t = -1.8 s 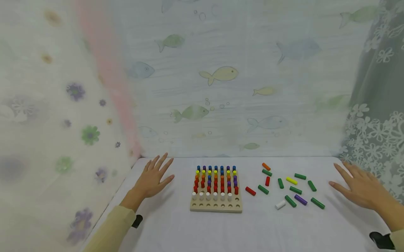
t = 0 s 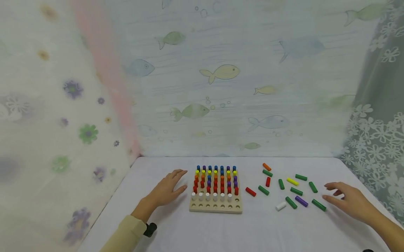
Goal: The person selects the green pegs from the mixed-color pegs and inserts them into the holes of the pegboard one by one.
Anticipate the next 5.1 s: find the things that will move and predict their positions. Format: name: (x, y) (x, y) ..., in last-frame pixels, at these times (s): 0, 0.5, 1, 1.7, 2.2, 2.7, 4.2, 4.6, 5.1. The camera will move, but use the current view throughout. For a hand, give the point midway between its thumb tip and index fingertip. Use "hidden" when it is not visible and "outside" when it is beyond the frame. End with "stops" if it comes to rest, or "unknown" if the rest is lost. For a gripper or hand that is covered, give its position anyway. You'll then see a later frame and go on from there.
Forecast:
green cylindrical peg: (319, 205) (319, 205) (319, 205) (317, 204) (317, 203) (317, 198) (293, 187) (284, 188) (275, 190)
left hand: (186, 179) (191, 183) (192, 185) (192, 188) stops
right hand: (321, 190) (317, 195) (315, 202) (315, 206) (315, 206) (315, 200) (291, 189) (281, 188) (272, 189)

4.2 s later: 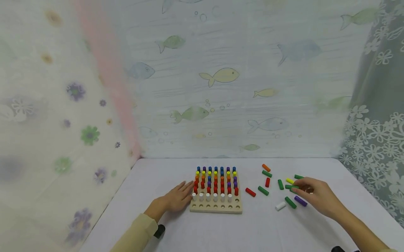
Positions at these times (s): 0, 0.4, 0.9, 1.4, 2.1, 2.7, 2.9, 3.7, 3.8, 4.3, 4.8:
green cylindrical peg: (292, 187) (283, 188) (274, 190) (263, 191) (248, 192) (238, 196) (235, 196) (221, 199) (219, 199) (209, 201) (202, 202)
right hand: (289, 189) (280, 188) (271, 189) (260, 192) (245, 192) (234, 195) (230, 195) (215, 197) (214, 198) (205, 198) (198, 199)

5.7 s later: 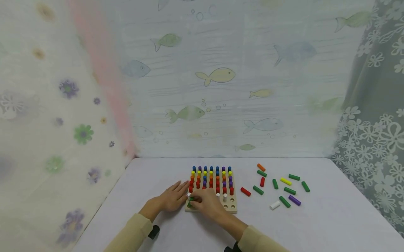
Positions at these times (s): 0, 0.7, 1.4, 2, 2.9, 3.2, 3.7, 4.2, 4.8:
right hand: (187, 201) (185, 202) (186, 204) (202, 202) (237, 190) (248, 188) (264, 181) (279, 179) (292, 179)

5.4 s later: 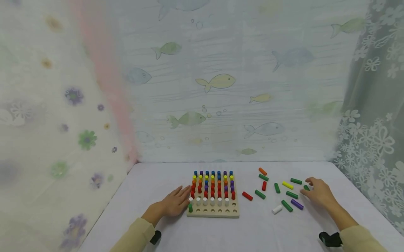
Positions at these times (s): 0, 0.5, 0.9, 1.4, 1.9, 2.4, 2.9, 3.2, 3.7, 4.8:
green cylindrical peg: (307, 189) (307, 189) (307, 189) (307, 188) (306, 185) (303, 182) (300, 180) (293, 181) (282, 180) (259, 185)
right hand: (303, 186) (306, 189) (306, 190) (307, 191) (307, 188) (303, 182) (294, 182) (290, 182) (278, 181) (255, 183)

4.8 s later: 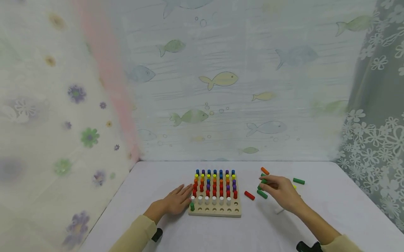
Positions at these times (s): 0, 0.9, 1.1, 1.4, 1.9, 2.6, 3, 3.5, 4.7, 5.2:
green cylindrical peg: (262, 184) (245, 188) (243, 189) (239, 191) (236, 193) (229, 195) (226, 196) (221, 199) (208, 203) (205, 204)
right hand: (257, 182) (242, 187) (239, 188) (235, 189) (231, 191) (225, 193) (222, 194) (217, 197) (204, 201) (201, 203)

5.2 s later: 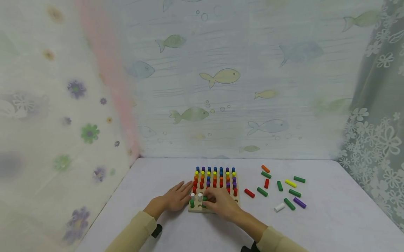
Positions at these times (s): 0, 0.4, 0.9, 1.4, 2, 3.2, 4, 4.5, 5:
right hand: (200, 201) (199, 201) (197, 202) (195, 204) (196, 204) (231, 190) (258, 182) (275, 176) (291, 174)

